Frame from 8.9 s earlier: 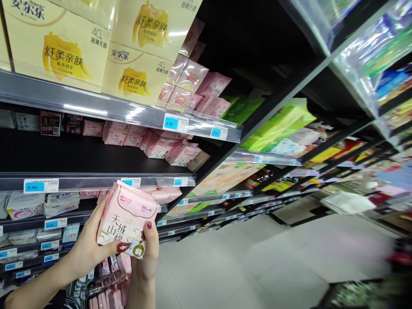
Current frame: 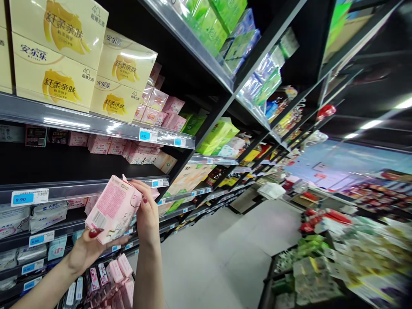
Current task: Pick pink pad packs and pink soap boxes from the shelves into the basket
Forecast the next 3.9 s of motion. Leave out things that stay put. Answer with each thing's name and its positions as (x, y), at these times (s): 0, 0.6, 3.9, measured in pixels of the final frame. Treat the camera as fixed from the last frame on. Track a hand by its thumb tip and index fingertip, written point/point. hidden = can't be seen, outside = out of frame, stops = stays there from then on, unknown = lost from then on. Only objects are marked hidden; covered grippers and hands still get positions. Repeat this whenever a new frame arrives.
pink sanitary pad pack: (114, 210) (119, 215) (132, 246)
left hand: (98, 229)/(115, 208) (91, 215)/(128, 218) (120, 275)/(108, 232)

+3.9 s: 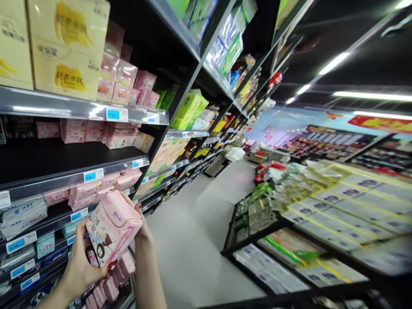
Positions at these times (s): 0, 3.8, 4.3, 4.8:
pink sanitary pad pack: (113, 227) (128, 172) (119, 217) (115, 218)
right hand: (137, 203)/(110, 188) (141, 175)/(137, 153) unknown

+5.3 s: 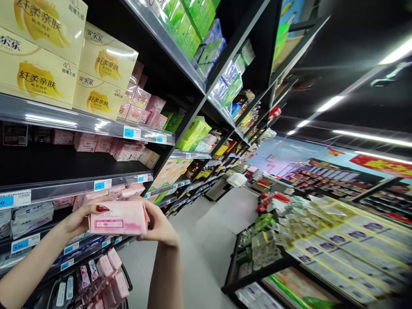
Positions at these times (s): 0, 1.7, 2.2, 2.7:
pink sanitary pad pack: (118, 217) (102, 232) (101, 234) (100, 221)
right hand: (135, 236)/(126, 197) (113, 273)/(126, 205) (110, 265)/(124, 204) (115, 251)/(130, 198)

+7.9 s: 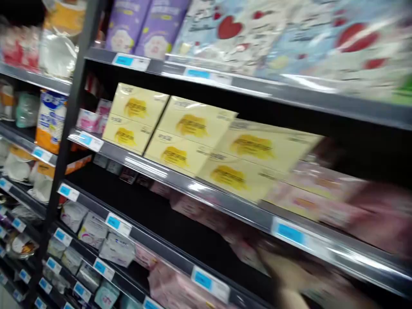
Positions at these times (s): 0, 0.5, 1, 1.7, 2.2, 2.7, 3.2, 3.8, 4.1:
pink sanitary pad pack: hidden hidden (107, 238) (116, 230) (121, 234) (131, 247) (135, 249) (141, 241) (140, 241)

